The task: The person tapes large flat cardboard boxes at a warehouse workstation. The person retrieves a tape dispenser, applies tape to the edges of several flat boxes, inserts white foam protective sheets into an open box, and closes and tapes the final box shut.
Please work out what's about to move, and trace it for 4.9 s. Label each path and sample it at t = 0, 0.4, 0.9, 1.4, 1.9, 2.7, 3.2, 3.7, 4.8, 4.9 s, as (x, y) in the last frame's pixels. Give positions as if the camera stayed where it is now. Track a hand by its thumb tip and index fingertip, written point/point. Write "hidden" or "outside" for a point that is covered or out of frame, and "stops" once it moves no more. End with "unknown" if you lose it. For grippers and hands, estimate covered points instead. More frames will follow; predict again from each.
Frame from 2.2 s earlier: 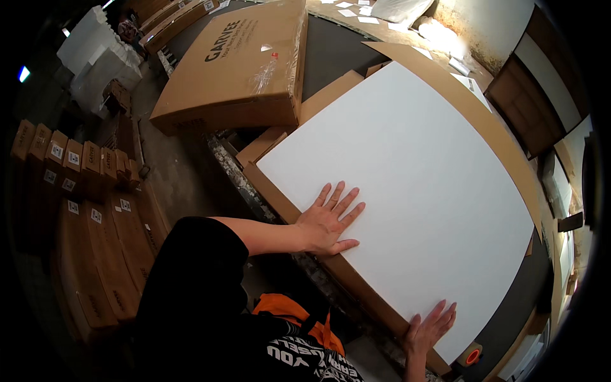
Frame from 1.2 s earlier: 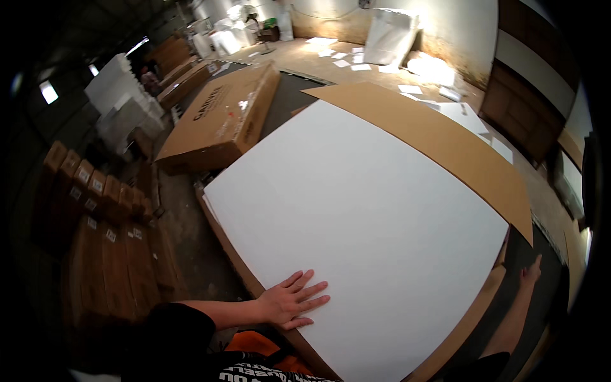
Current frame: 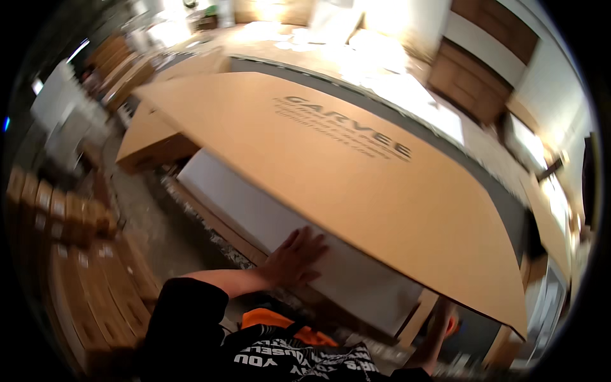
large flat GARVEE cardboard box: (334, 191) (349, 203) (341, 214) (347, 217) (346, 214) (361, 244) (379, 238) (361, 215) (358, 222) (349, 218)
blue and orange tape dispenser: (451, 325) (451, 325) (451, 325) (451, 325) (451, 325) (451, 325) (451, 325) (424, 310) (358, 327) (355, 326)
left hand: (318, 279)/(329, 254) (305, 290)/(288, 267) (267, 262)/(289, 229) (264, 257)/(290, 228) (256, 249)/(273, 231) (416, 122)/(407, 116) (332, 257)/(367, 235) (280, 276)/(321, 266) (295, 272)/(333, 267) (297, 273)/(338, 268)
right hand: (446, 282)/(449, 277) (352, 319)/(386, 296) (343, 312)/(373, 302) (349, 308)/(358, 304) (331, 305)/(341, 301) (331, 302)/(337, 300) (333, 305)/(337, 305) (418, 317)/(426, 322) (323, 321)/(331, 318) (323, 314)/(332, 311)

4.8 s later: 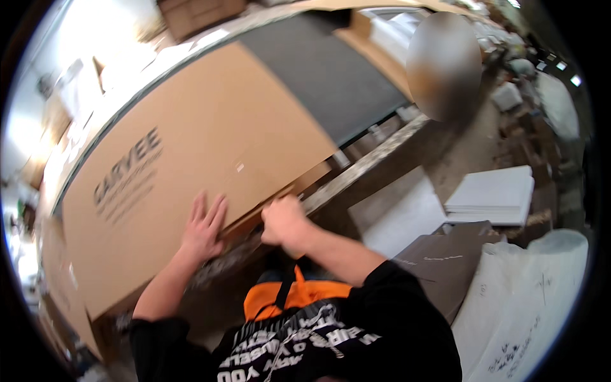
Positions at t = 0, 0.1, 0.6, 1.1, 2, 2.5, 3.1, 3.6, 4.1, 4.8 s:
large flat GARVEE cardboard box: (196, 167) (188, 173) (152, 209) (125, 230) (133, 225) (127, 231) (110, 247) (108, 253) (101, 262) (95, 267)
blue and orange tape dispenser: (294, 202) (295, 205) (297, 276) (183, 217) (192, 223) (222, 287) (168, 304) (138, 288) (164, 322) (127, 320)
left hand: (220, 242)/(223, 204) (221, 240)/(224, 199) (196, 269)/(176, 230) (170, 282)/(158, 258) (175, 282)/(163, 257) (169, 286)/(159, 263) (138, 306)/(124, 287) (138, 307)/(126, 292) (129, 313)/(113, 297) (124, 311)/(111, 300)
right hand: (275, 233)/(277, 225) (270, 231)/(273, 222) (296, 275)/(303, 259) (157, 227)/(156, 196) (161, 224)/(167, 207) (206, 281)/(211, 272) (157, 309)/(150, 286) (122, 289)/(129, 280) (158, 321)/(163, 313) (112, 319)/(116, 310)

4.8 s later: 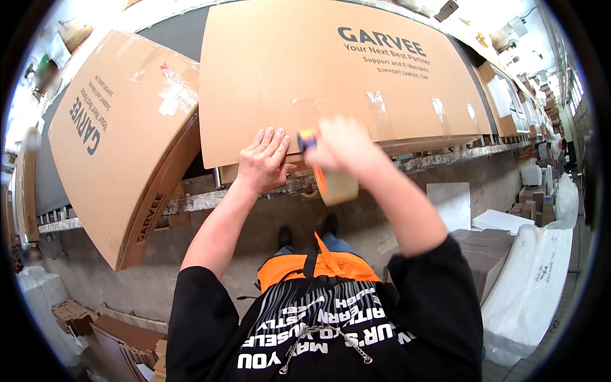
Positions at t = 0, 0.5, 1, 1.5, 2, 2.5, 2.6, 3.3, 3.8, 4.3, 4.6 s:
large flat GARVEE cardboard box: (344, 81) (355, 93) (386, 90) (386, 90) (370, 84) (395, 87) (391, 86) (426, 88) (397, 82) (372, 80) (358, 76)
blue and orange tape dispenser: (328, 172) (324, 184) (427, 190) (450, 154) (428, 143) (429, 138) (432, 141) (490, 144) (489, 169) (461, 109) (446, 105)
left hand: (288, 163)/(284, 138) (306, 164)/(293, 120) (372, 169)/(374, 173) (252, 168)/(246, 170) (240, 159)/(227, 158) (326, 147)/(312, 130) (318, 145)/(306, 127) (457, 142)/(453, 117) (458, 144)/(458, 117) (364, 145)/(333, 110) (328, 133)/(304, 121)
right hand: (314, 159)/(322, 149) (325, 208)/(319, 188) (420, 200)/(421, 191) (445, 162)/(433, 154) (430, 159)/(413, 150) (406, 168)/(401, 154) (407, 162)/(405, 156) (470, 153)/(468, 149) (483, 177)/(474, 165) (459, 108)/(453, 100) (447, 106)/(442, 101)

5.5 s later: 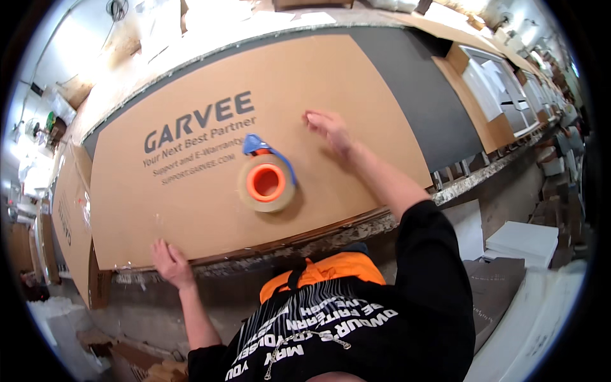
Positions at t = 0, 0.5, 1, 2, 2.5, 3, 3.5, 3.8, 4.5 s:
large flat GARVEE cardboard box: (253, 153) (261, 155) (246, 154) (258, 192) (260, 210) (236, 213) (221, 218) (222, 211) (248, 201)
left hand: (171, 246)/(161, 238) (212, 243)/(192, 239) (249, 233)/(216, 243) (217, 280)/(199, 279) (301, 327)/(278, 334) (280, 347)/(267, 345) (197, 336)/(193, 328) (173, 329)/(176, 320) (164, 277)/(162, 273)
right hand: (310, 119)/(303, 117) (311, 90)/(313, 71) (295, 43)/(302, 40) (382, 104)/(385, 103) (408, 150)/(411, 141) (411, 156)/(412, 151) (413, 230)/(417, 224) (397, 252)/(403, 246) (361, 224)/(372, 218)

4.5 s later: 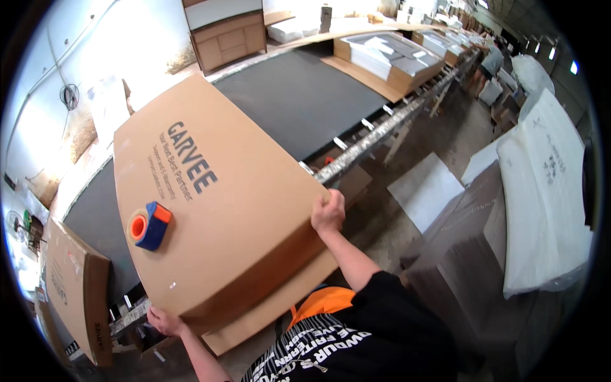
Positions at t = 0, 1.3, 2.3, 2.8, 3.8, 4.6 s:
large flat GARVEE cardboard box: (215, 205) (188, 198) (185, 196) (197, 204) (156, 224) (178, 218)
blue and orange tape dispenser: (148, 226) (148, 226) (251, 177) (321, 255) (119, 308) (264, 340)
left hand: (149, 307)/(148, 307) (268, 268)/(256, 228) (267, 258)/(258, 222) (259, 267)/(252, 230) (180, 320)/(159, 295) (170, 326)/(147, 302)
right hand: (320, 198)/(329, 192) (297, 210)/(302, 219) (275, 173)/(270, 161) (312, 259)/(312, 252) (155, 285)/(157, 269) (281, 337)/(271, 317)

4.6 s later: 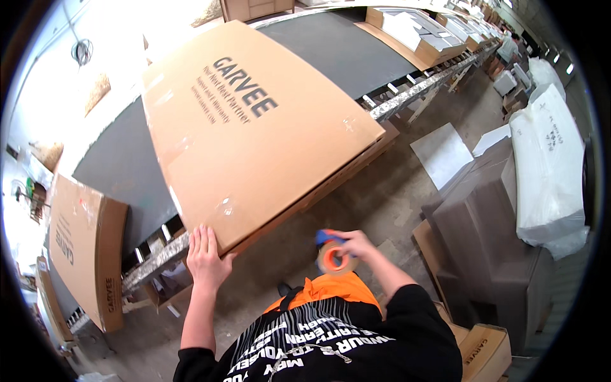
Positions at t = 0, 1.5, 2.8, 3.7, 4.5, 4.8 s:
large flat GARVEE cardboard box: (253, 134) (264, 131) (232, 170) (245, 149) (326, 114) (320, 102)
blue and orange tape dispenser: (335, 254) (327, 200) (247, 275) (299, 311) (379, 157) (361, 147)
left hand: (232, 256)/(208, 230) (348, 172)/(341, 167) (207, 263)/(227, 233) (216, 268)/(231, 250) (364, 169)/(363, 125) (363, 171)/(356, 128)
right hand: (341, 254)/(330, 236) (331, 211)/(334, 188) (254, 277)/(265, 252) (295, 313)/(308, 299) (375, 163)/(364, 146) (357, 148)/(335, 139)

